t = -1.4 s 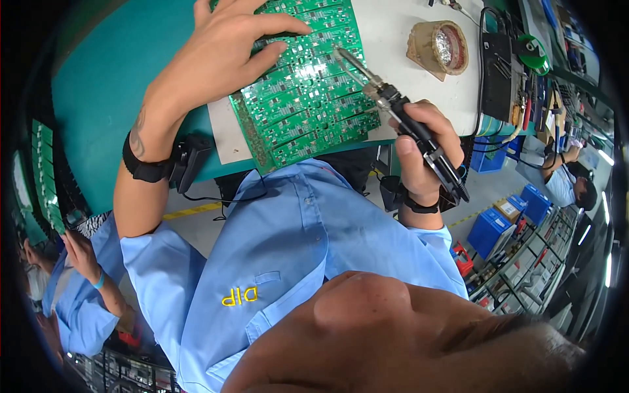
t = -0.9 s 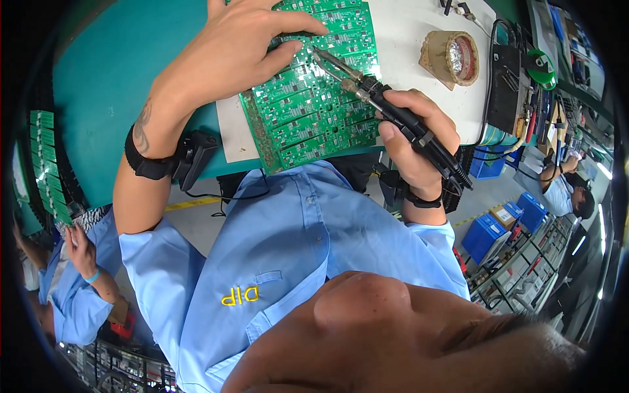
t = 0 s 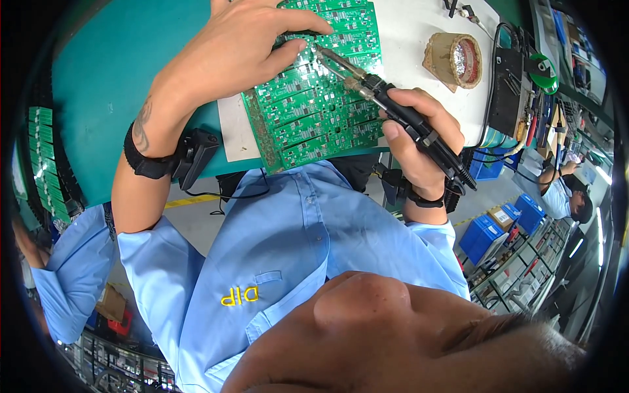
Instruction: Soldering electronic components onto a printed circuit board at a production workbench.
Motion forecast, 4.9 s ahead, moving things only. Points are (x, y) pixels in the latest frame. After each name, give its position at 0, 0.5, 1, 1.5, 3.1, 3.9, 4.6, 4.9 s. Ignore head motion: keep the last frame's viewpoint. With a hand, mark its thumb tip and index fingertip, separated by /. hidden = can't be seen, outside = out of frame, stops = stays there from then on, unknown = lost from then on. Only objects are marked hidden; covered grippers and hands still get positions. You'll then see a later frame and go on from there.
black soldering iron with solder feeder: (398, 110) (398, 114) (399, 114) (474, 141) (421, 131) (405, 128) (388, 116) (392, 116)
right hand: (382, 126)/(391, 93) (380, 131)/(391, 98) (382, 132)/(392, 96) (450, 138)/(478, 125) (409, 150)/(427, 121) (385, 139)/(406, 109) (366, 127)/(380, 94) (367, 127)/(383, 94)

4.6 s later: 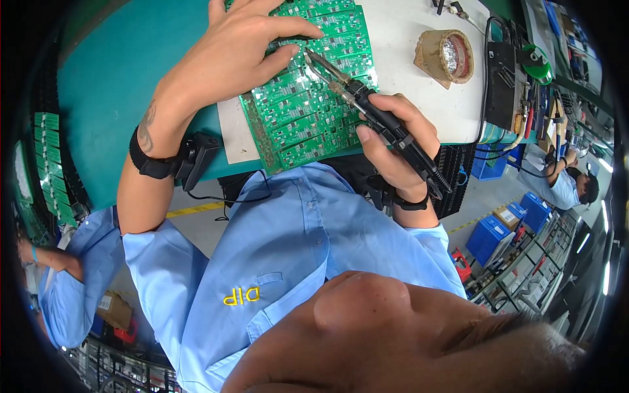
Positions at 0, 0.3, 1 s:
black soldering iron with solder feeder: (380, 117) (385, 117) (468, 134)
left hand: (290, 55)/(312, 37) (291, 54)/(312, 38) (273, 40)/(298, 29)
right hand: (361, 129)/(372, 96) (361, 129)/(375, 95) (453, 126)/(476, 114)

